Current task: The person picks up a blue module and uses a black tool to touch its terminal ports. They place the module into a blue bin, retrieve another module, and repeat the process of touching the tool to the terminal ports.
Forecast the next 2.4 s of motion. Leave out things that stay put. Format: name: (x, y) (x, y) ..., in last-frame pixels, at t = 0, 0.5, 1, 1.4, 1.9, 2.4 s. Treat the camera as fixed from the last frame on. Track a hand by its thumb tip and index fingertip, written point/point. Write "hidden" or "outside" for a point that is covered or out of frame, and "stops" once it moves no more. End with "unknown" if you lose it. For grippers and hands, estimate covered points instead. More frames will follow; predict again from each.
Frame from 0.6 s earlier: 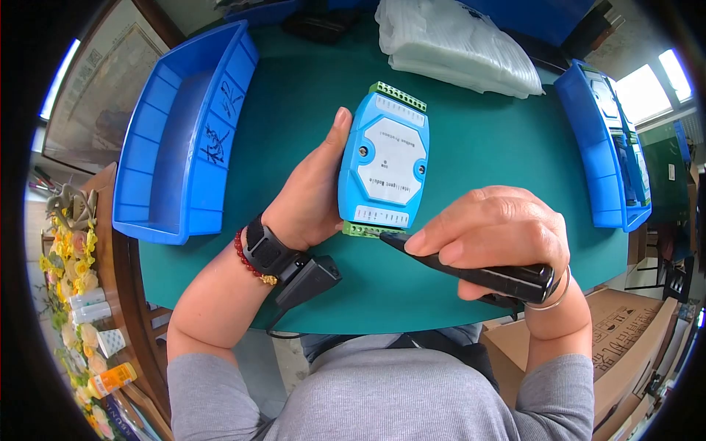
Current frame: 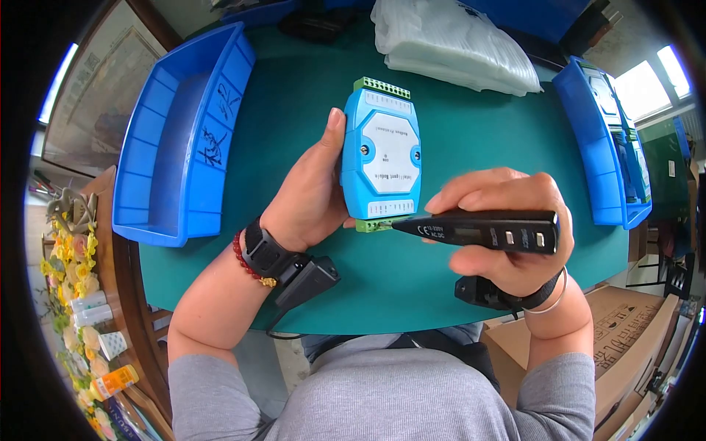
blue module with green terminals: (384, 154) (381, 158) (386, 162) (383, 161) (386, 168) (391, 181)
black pen-shaped tester tool: (474, 229) (468, 259) (463, 258) (495, 243) (453, 289) (436, 304)
left hand: (331, 107)/(392, 120) (333, 105)/(396, 122) (342, 109)/(403, 129) (342, 107)/(400, 127) (344, 109)/(407, 133) (364, 117)/(410, 149)
right hand: (432, 273)/(469, 201) (437, 294)/(448, 247) (424, 297)/(448, 240) (462, 299)/(468, 231) (435, 311)/(444, 280) (420, 329)/(430, 312)

